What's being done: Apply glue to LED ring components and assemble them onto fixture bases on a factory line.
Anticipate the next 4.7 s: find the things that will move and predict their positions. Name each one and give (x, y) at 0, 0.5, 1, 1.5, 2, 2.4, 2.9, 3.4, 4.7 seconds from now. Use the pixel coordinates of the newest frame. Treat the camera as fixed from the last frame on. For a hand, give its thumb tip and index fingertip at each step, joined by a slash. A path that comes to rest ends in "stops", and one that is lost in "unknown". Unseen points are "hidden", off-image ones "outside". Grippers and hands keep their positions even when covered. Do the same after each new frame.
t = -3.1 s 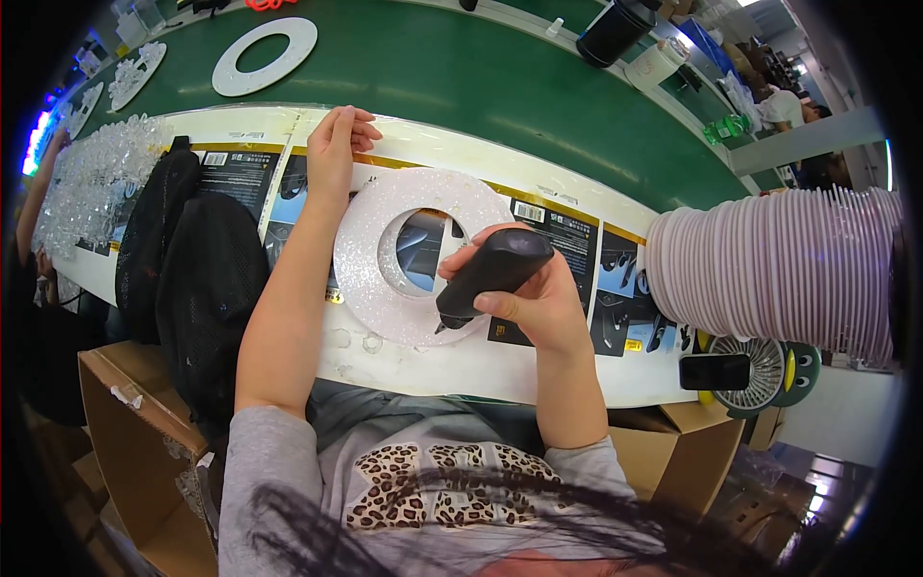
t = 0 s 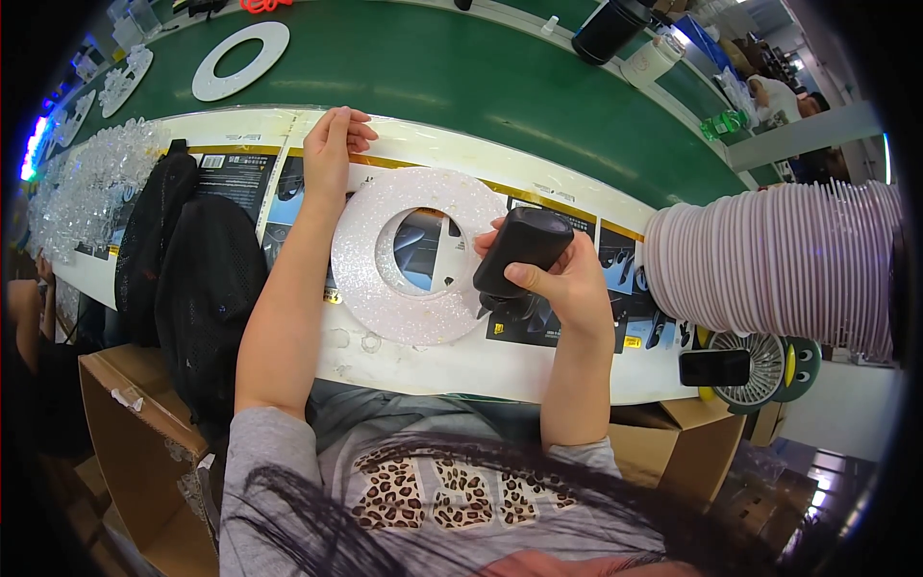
black glue bottle: (521, 255) (523, 254) (524, 253) (573, 209) (594, 205) (599, 208) (595, 206) (586, 207) (455, 235)
white glittery ring: (418, 255) (418, 255) (418, 255) (418, 255) (412, 248) (414, 224) (419, 54) stops
left hand: (343, 109)/(366, 119) (343, 108)/(366, 119) (344, 110)/(366, 120) (319, 100)/(347, 108) (404, 355)/(434, 302) (414, 310)/(449, 269) (425, 153)/(423, 113) (439, 190)/(433, 170) (435, 150)/(435, 156)

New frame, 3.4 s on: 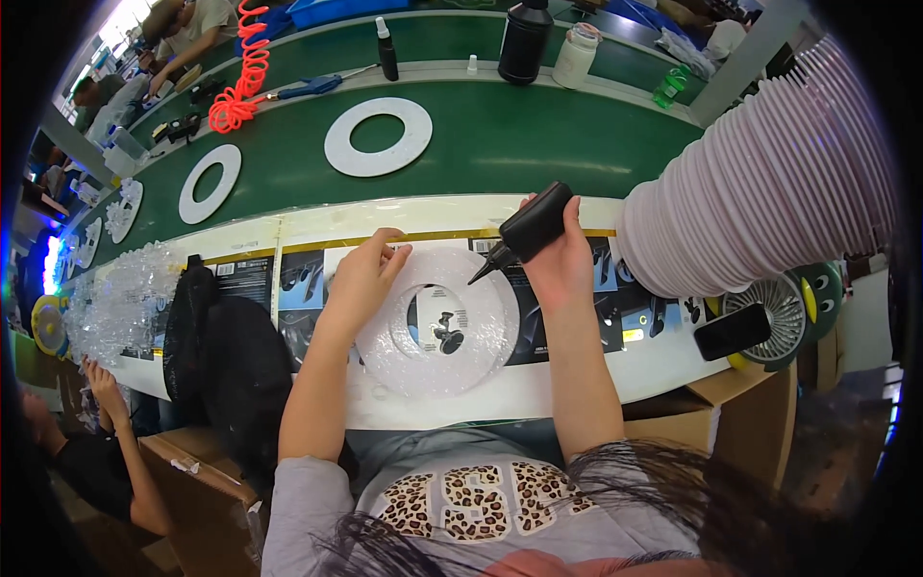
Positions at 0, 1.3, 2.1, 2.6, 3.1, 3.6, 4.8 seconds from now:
black glue bottle: (532, 225) (397, 288) (390, 289) (393, 286) (357, 298) (360, 297) (413, 338)
left hand: (404, 251)/(397, 235) (394, 218)/(399, 223) unknown
right hand: (581, 201)/(549, 191) (411, 214)/(397, 264) (399, 216)/(390, 266) (403, 211)/(390, 262) (359, 226)/(353, 279) (361, 227)/(357, 278) (437, 271)/(421, 323)

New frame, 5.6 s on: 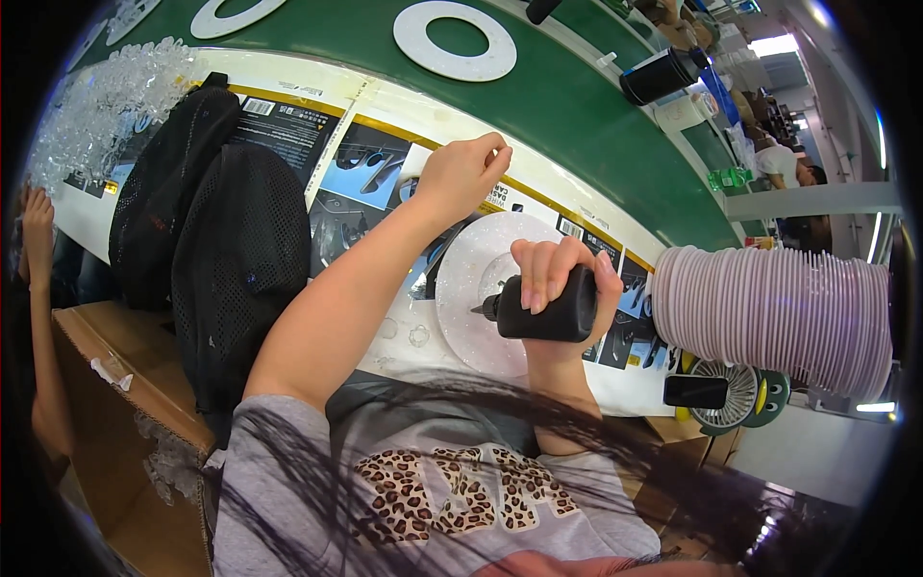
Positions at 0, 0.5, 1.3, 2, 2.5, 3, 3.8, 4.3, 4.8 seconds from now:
black glue bottle: (544, 306) (519, 306) (511, 302) (581, 353) (566, 357) (569, 355) (519, 308) (574, 330) (557, 385)
right hand: (610, 256)/(563, 295) (586, 248)/(536, 294) (572, 243)/(524, 287) (655, 312)/(608, 345) (633, 321)/(582, 355) (637, 315)/(588, 349) (587, 256)/(537, 296) (658, 289)/(609, 324) (632, 357)/(577, 391)

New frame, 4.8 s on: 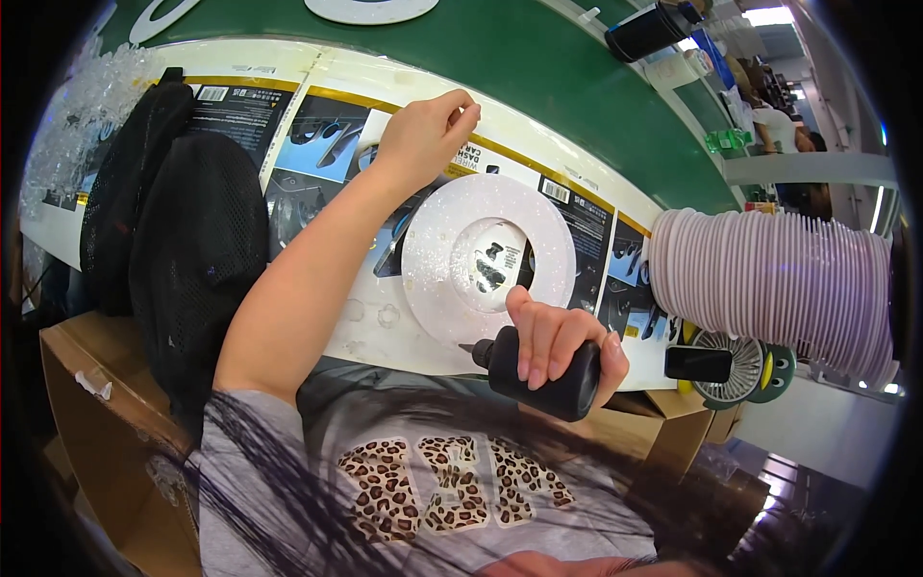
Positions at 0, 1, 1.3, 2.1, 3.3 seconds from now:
black glue bottle: (539, 371) (581, 364) (575, 356) (585, 362) (556, 385)
right hand: (628, 338)/(564, 377) (665, 332)/(612, 368) (654, 326)/(600, 357) (668, 334)/(612, 363) (634, 361)/(572, 394)

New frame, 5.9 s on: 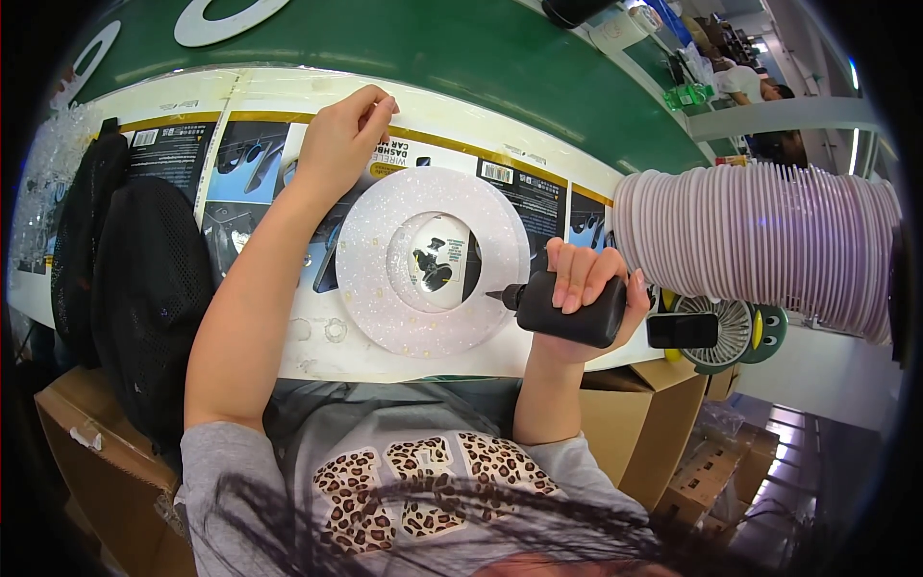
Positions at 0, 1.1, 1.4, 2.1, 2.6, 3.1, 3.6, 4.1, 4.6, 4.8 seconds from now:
black glue bottle: (567, 307) (585, 330) (583, 328) (578, 340) (570, 342) (577, 342) (588, 331) (597, 301) (610, 313) (610, 310)
white glittery ring: (427, 261) (427, 261) (427, 261) (427, 261) (427, 261) (427, 261) (427, 261) (412, 254) (431, 61) (429, 23)
right hand: (641, 274)/(594, 301) (653, 300)/(611, 327) (652, 298)/(608, 324) (651, 304)/(602, 335) (641, 305)/(594, 339) (648, 306)/(601, 339) (654, 296)/(614, 322) (635, 274)/(622, 286) (647, 287)/(635, 299) (645, 284)/(635, 294)

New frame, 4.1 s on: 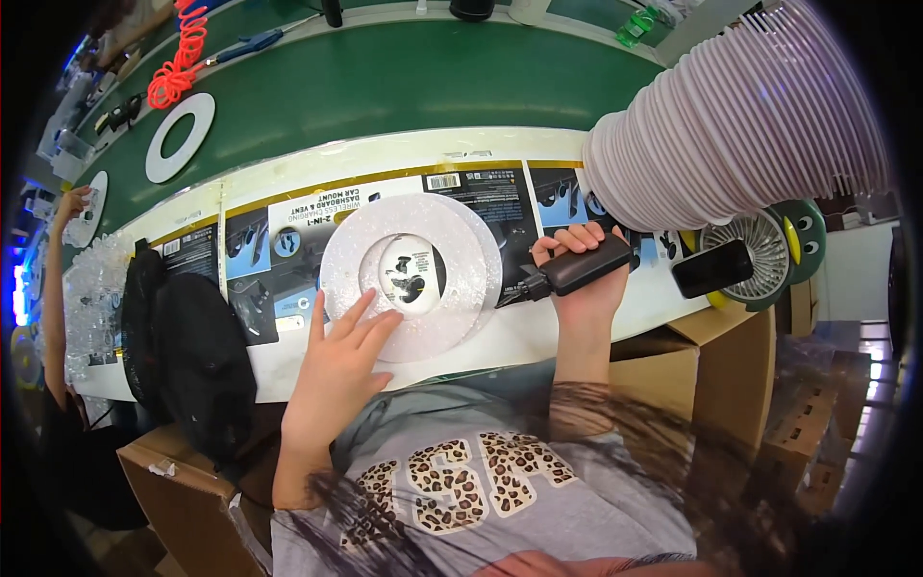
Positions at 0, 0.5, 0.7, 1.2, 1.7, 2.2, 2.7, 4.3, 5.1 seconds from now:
black glue bottle: (581, 267) (597, 274) (597, 272) (517, 178) (453, 142) (443, 150) (428, 148) (443, 170) (426, 179)
white glittery ring: (402, 277) (373, 108) (363, 76) stops
left hand: (386, 373)/(395, 321) (355, 190)/(372, 131) (356, 168)/(366, 116) (347, 171)/(349, 161) (340, 165)/(345, 161) (311, 154)/(321, 146) (129, 498)/(127, 482) (90, 398)/(106, 388) (314, 148)/(355, 153)
right hand: (614, 226)/(601, 243) (630, 235)/(618, 252) (629, 232)/(617, 247) (562, 124)/(534, 145) (491, 75)/(459, 115) (477, 84)/(450, 125) (461, 82)/(435, 123) (477, 99)/(452, 147) (462, 103)/(434, 150)

